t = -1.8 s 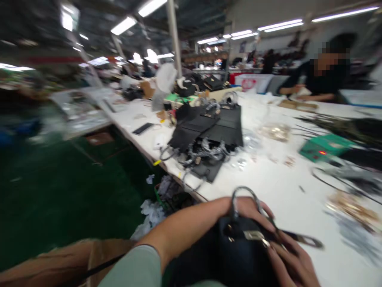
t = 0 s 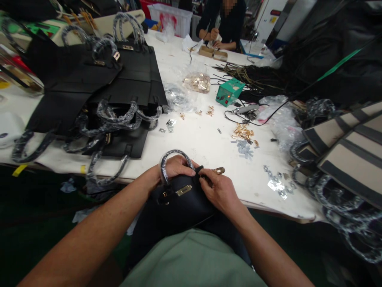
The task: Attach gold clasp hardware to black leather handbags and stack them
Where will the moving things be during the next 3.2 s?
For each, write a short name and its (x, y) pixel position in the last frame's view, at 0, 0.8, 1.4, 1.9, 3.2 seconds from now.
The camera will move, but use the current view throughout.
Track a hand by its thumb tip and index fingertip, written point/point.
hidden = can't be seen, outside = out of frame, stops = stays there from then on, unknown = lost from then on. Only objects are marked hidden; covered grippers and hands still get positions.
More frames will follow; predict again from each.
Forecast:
black leather handbag panel with striped lining: (183, 205) (186, 206) (186, 205) (189, 203) (199, 166)
left hand: (196, 176)/(202, 170) (197, 176)/(199, 169) (197, 176)/(198, 169) (193, 166)/(197, 162) (193, 167)/(194, 168)
right hand: (204, 180)/(199, 175) (205, 180)/(199, 178) (203, 180)/(199, 174) (200, 178)/(198, 168) (181, 118)/(180, 120)

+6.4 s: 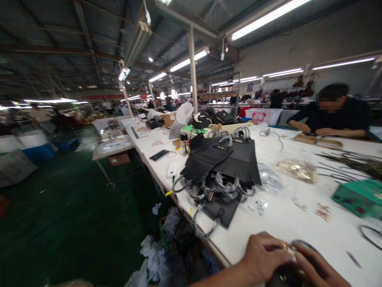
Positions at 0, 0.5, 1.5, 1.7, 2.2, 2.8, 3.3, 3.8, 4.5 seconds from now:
black leather handbag panel with striped lining: (286, 277) outside outside outside outside outside outside outside outside
small gold clasp piece: (288, 250) (290, 240) outside outside outside outside outside (321, 285) outside
left hand: (289, 252)/(285, 244) (287, 246)/(288, 236) (309, 278)/(309, 281) (305, 274)/(312, 274) (298, 269)/(313, 285) (295, 265)/(311, 281) (295, 265)/(312, 282) (296, 268)/(308, 278) (297, 268)/(308, 277)
right hand: (292, 253)/(287, 239) (299, 247)/(292, 244) outside outside outside outside/(324, 285) outside/(320, 280) outside/(312, 278) outside

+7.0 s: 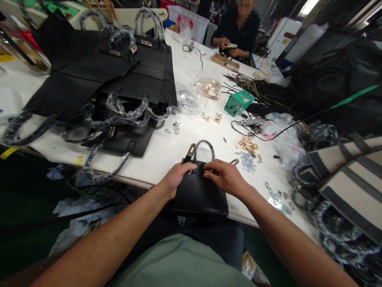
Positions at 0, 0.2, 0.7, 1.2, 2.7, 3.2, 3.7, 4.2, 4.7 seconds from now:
black leather handbag panel with striped lining: (201, 192) (200, 192) (200, 191) (198, 192) (205, 191) (205, 192) (214, 209) outside (291, 257)
small gold clasp piece: (207, 171) (207, 170) (205, 171) hidden (208, 172) (211, 171) (215, 171) hidden hidden
left hand: (196, 167)/(199, 170) (196, 167)/(198, 170) (196, 166)/(199, 170) (198, 166)/(199, 169) (197, 166)/(201, 169) (197, 164)/(198, 169) (205, 169)/(213, 176) (312, 221)/(285, 178) (252, 207)/(247, 196)
right hand: (207, 174)/(204, 171) (207, 174)/(204, 170) (207, 174)/(204, 173) (209, 174)/(207, 171) (209, 174)/(205, 173) (206, 172)/(202, 175) (208, 208)/(211, 191) (220, 242)/(255, 207) (338, 233)/(317, 204)

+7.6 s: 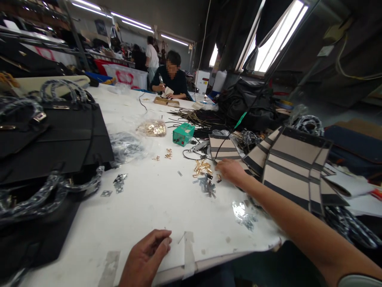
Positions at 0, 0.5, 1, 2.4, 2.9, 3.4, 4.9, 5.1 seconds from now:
black leather handbag panel with wrapped handles: (15, 143) (15, 143) (15, 143) (15, 143) outside outside outside outside
right hand: (221, 172)/(215, 172) (214, 178)/(207, 178) (213, 176)/(209, 175) (202, 167)/(200, 165) (185, 197)/(186, 191) (184, 211)/(181, 204) (198, 277)/(190, 270) unknown

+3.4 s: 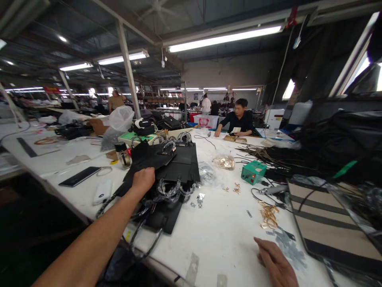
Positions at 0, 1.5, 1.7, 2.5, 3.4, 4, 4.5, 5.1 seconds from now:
black leather handbag panel with wrapped handles: (143, 163) outside outside outside (214, 286) outside outside outside
left hand: (154, 171)/(153, 174) (241, 280)/(230, 263) (235, 260)/(234, 262) (215, 237)/(220, 239) (217, 245)/(218, 260) (218, 247)/(220, 262) (219, 248)/(223, 262) (221, 249)/(226, 264)
right hand: (260, 251)/(255, 243) outside unknown

